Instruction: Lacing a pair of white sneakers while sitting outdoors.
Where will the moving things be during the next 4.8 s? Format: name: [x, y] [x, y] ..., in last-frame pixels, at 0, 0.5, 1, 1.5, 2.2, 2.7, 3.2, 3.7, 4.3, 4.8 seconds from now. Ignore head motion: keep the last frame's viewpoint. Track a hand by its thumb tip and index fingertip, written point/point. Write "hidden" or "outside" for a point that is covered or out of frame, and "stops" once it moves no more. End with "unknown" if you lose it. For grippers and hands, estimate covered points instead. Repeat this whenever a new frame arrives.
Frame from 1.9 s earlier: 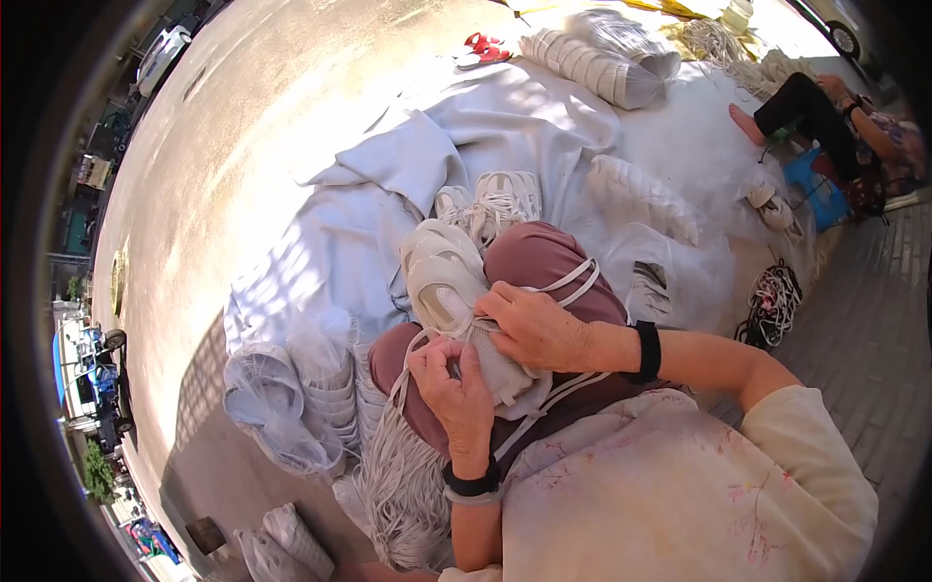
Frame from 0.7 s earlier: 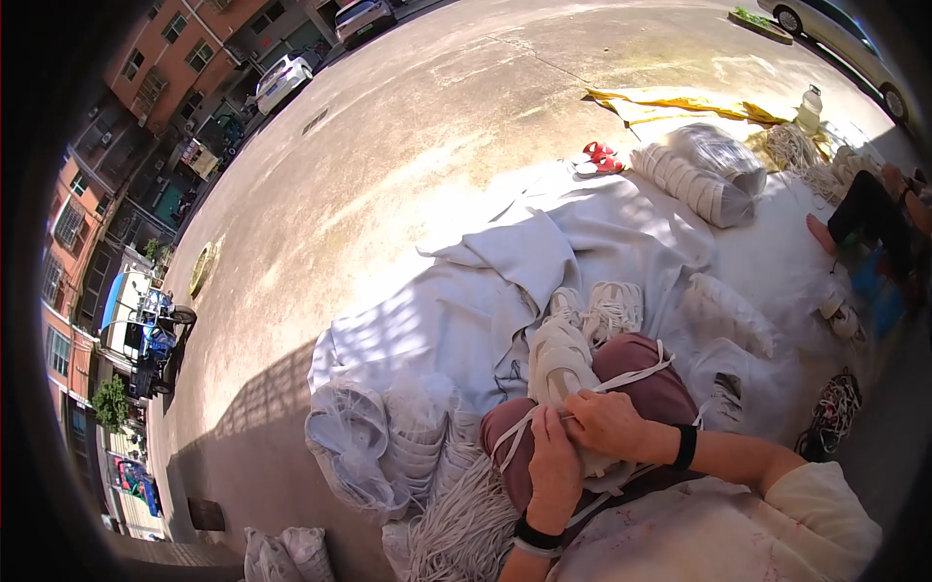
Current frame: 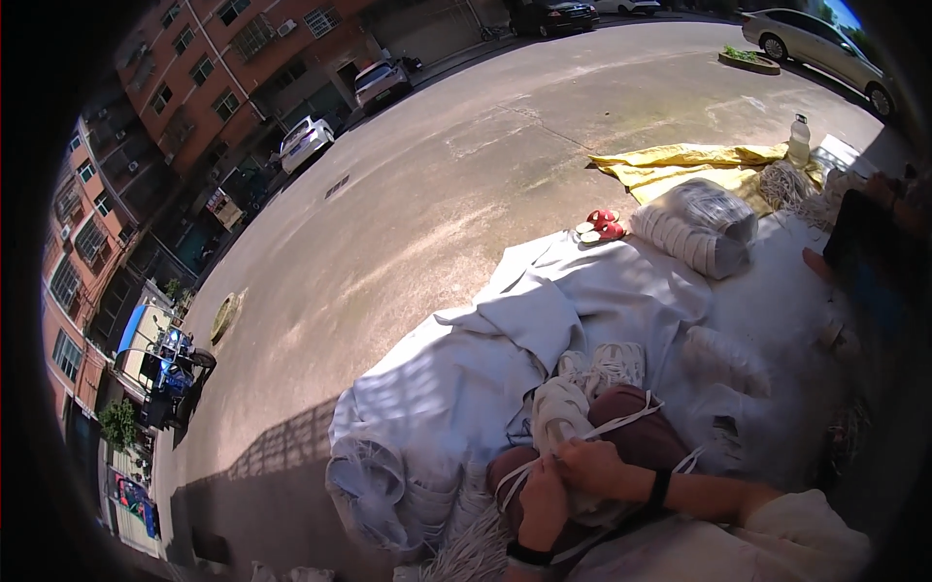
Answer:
white sneaker: [565, 428] [571, 423] [561, 419] [560, 418] [558, 436] [566, 435] [559, 431] [570, 452] stops
white shoelace: [574, 442] [577, 439] [615, 420] [607, 418] [599, 425] [593, 429] [582, 434] [611, 438] [659, 474] [605, 494]
left hand: [555, 473]/[546, 454] [561, 465]/[558, 446] [562, 425]/[554, 412] [545, 458]/[537, 453] [541, 469]/[543, 462] [551, 478]/[538, 468] [584, 498]/[555, 474] [561, 504]/[551, 498] [583, 451]/[615, 450] [696, 551]/[702, 557]
right hand: [556, 468]/[564, 460] [566, 459]/[571, 448] [556, 476]/[564, 476] [544, 456]/[544, 451] [541, 472]/[545, 467] [567, 484]/[573, 481] [530, 478]/[534, 471] [643, 424]/[641, 439] [859, 401]/[839, 422] [585, 496]/[587, 516]

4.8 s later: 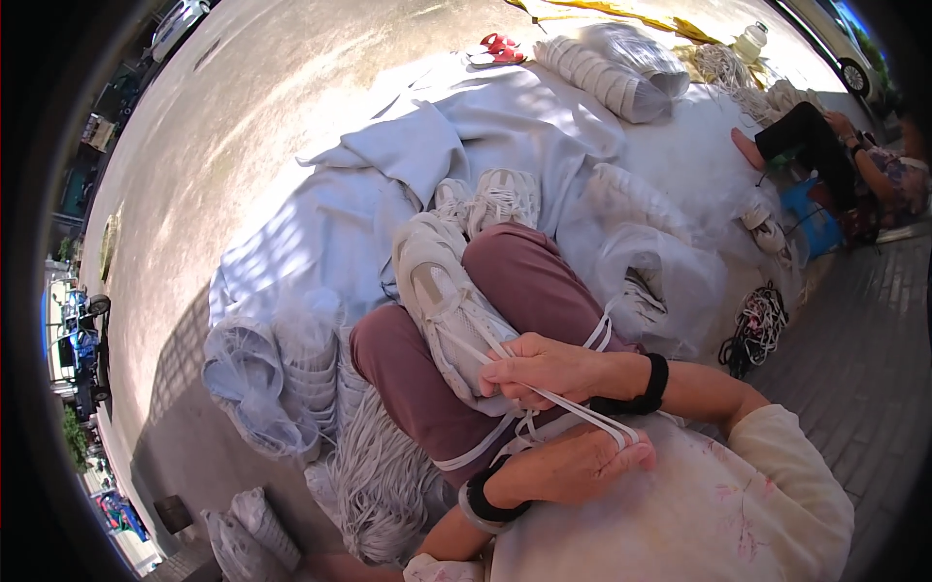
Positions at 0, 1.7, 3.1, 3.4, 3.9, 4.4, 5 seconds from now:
white shoelace: [513, 367] [477, 371] [470, 350] [434, 347] [478, 320] [475, 347] [521, 345]
left hand: [647, 459]/[648, 460] [468, 351]/[498, 361] [478, 389]/[495, 401] [411, 386]/[442, 405] [285, 389]/[290, 392] [325, 425]/[350, 431] [325, 444]/[327, 435]
right hand: [485, 369]/[491, 396] [506, 479]/[528, 473] [486, 284]/[497, 279] [474, 309]/[486, 298] [685, 187]/[684, 197] [592, 249]/[597, 250] [634, 223]/[631, 200]

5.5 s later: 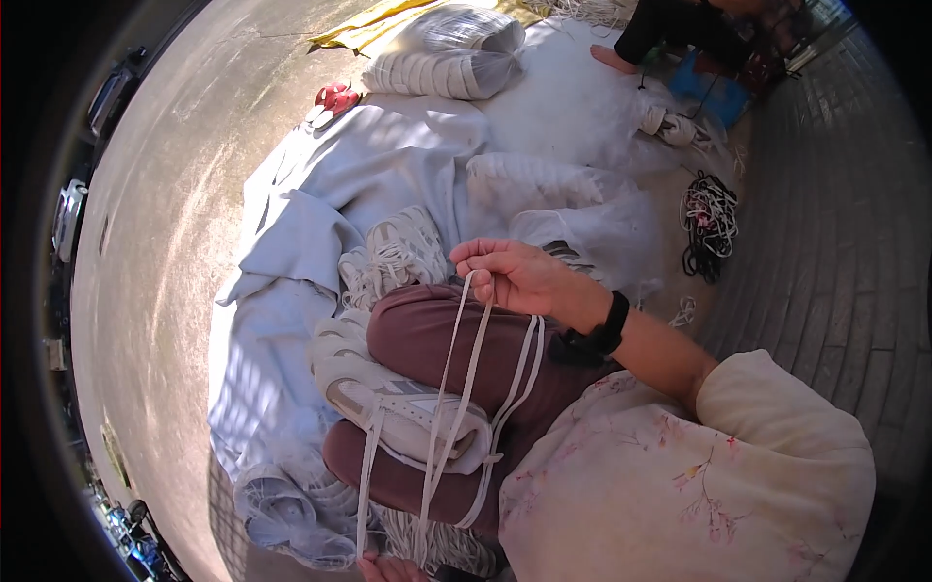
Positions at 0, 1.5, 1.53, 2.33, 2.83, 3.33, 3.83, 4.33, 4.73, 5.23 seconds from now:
white shoelace: [437, 415] [422, 478] [422, 481] [419, 440] [381, 419] [388, 412] [398, 408] stops
left hand: [377, 566]/[395, 565] [454, 558]/[465, 553] [462, 560]/[473, 554] [403, 456]/[425, 456] [353, 523]/[376, 533] outside outside [362, 452]/[362, 440] [366, 440]/[363, 438] [364, 499]/[346, 481]
right hand: [471, 260]/[457, 255] [421, 453]/[427, 450] [423, 464]/[433, 461] [457, 478]/[452, 474] [422, 378]/[424, 391] [473, 243]/[468, 249] [477, 219]/[478, 221] [427, 345]/[412, 343] [428, 347]/[411, 344] [533, 391]/[524, 392]

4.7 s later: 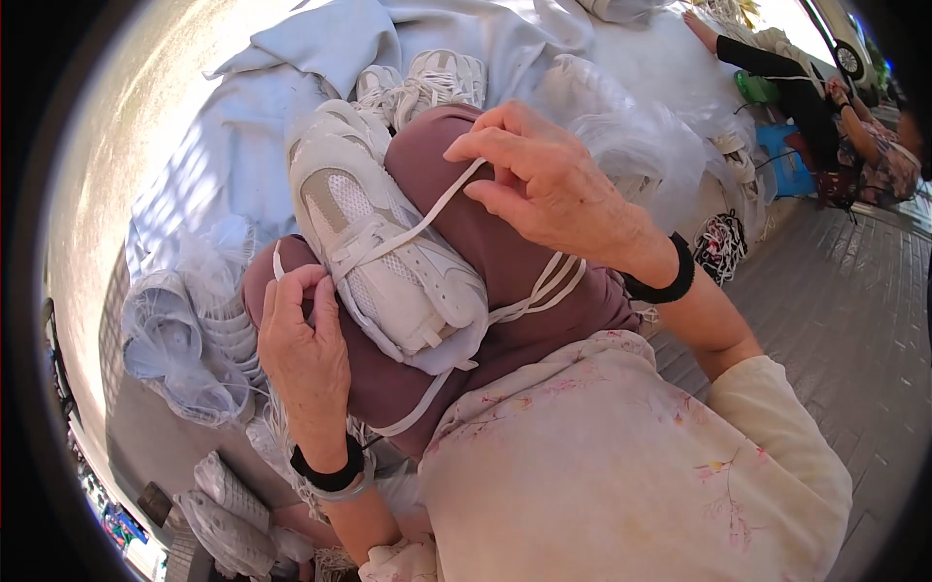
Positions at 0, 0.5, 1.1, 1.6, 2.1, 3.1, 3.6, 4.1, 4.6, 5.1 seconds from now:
white sneaker: [379, 240] [379, 240] [379, 240] [379, 240] [379, 240] [365, 241] [364, 243] [368, 239] [371, 226] [361, 194]
white shoelace: [382, 250] [382, 252] [384, 243] [383, 245] [382, 246] [367, 244] [368, 247] [371, 242] [368, 236] [460, 165]
left hand: [318, 281]/[314, 277] [285, 367]/[266, 331] [323, 365]/[326, 341] [331, 341]/[343, 317] [339, 313]/[346, 321] [329, 282]/[335, 298] [335, 268]/[335, 287] [341, 272]/[335, 280] [350, 285]/[327, 268] [367, 303]/[326, 265]
right hand: [482, 193]/[466, 176] [547, 309]/[537, 305] [560, 205]/[555, 199] [529, 283]/[506, 277] [520, 258]/[505, 252] [444, 228]/[435, 223] [445, 237]/[440, 228] [424, 221]/[432, 221] [418, 233]/[424, 222] [377, 234]/[386, 234]

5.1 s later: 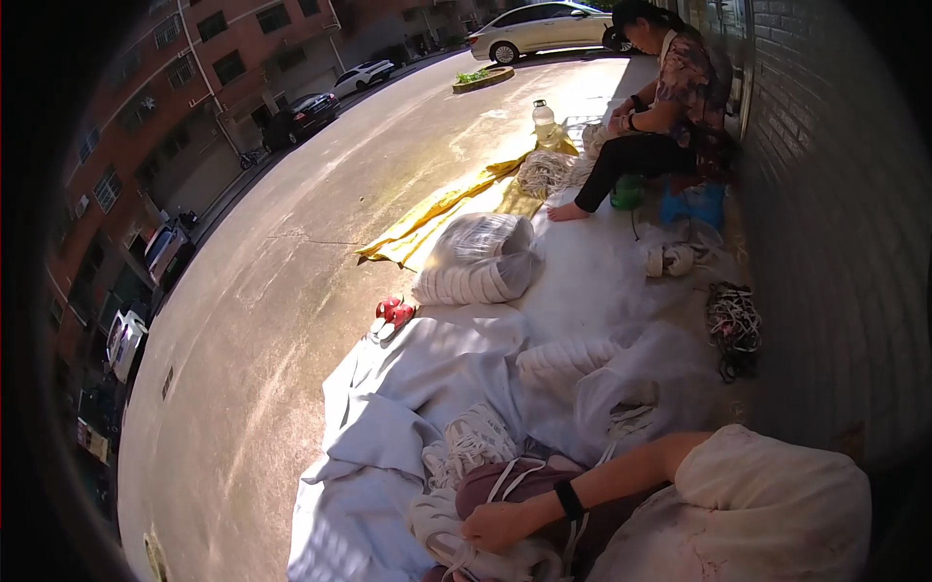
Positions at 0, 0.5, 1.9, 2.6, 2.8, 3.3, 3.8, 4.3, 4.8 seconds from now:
white shoelace: [495, 492] [494, 495] [494, 494] [490, 497] [492, 497] [495, 494] [495, 488] [487, 512] [467, 557]
left hand: [489, 577]/[459, 569] [477, 560]/[456, 554] [484, 558]/[474, 558] [487, 548]/[473, 550] [489, 552]/[471, 552] [497, 551]/[469, 545] [488, 544]/[468, 541] [484, 562]/[478, 562] outside/[485, 580]
right hand: [477, 545]/[483, 542] [503, 563]/[492, 552] [487, 549]/[485, 543] [492, 550]/[493, 545] [493, 562]/[487, 550] [493, 566]/[488, 555] [491, 561]/[491, 549] [507, 562]/[499, 554] [504, 569]/[484, 567]

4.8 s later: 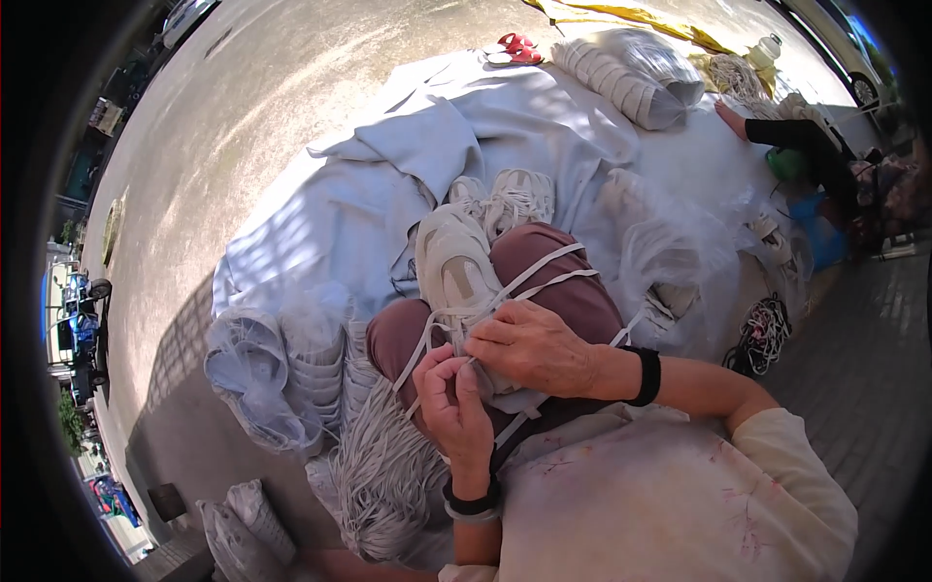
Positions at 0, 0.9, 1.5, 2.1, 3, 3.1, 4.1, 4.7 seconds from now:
white shoelace: [466, 317] [471, 312] [478, 319] [448, 334] [542, 379] [548, 381] [508, 340] [495, 337]
left hand: [467, 367]/[461, 359] [458, 350]/[443, 326] [507, 375]/[465, 342] [529, 382]/[471, 350] [625, 424]/[629, 436] [641, 434]/[640, 442] [464, 335]/[461, 326] [447, 329]/[454, 341]
right hand: [496, 360]/[478, 344] [480, 341]/[481, 333] [535, 356]/[533, 348] [457, 331]/[472, 337] [610, 339]/[603, 365] [578, 349]/[575, 373] [519, 382]/[543, 392] [512, 381]/[515, 400]

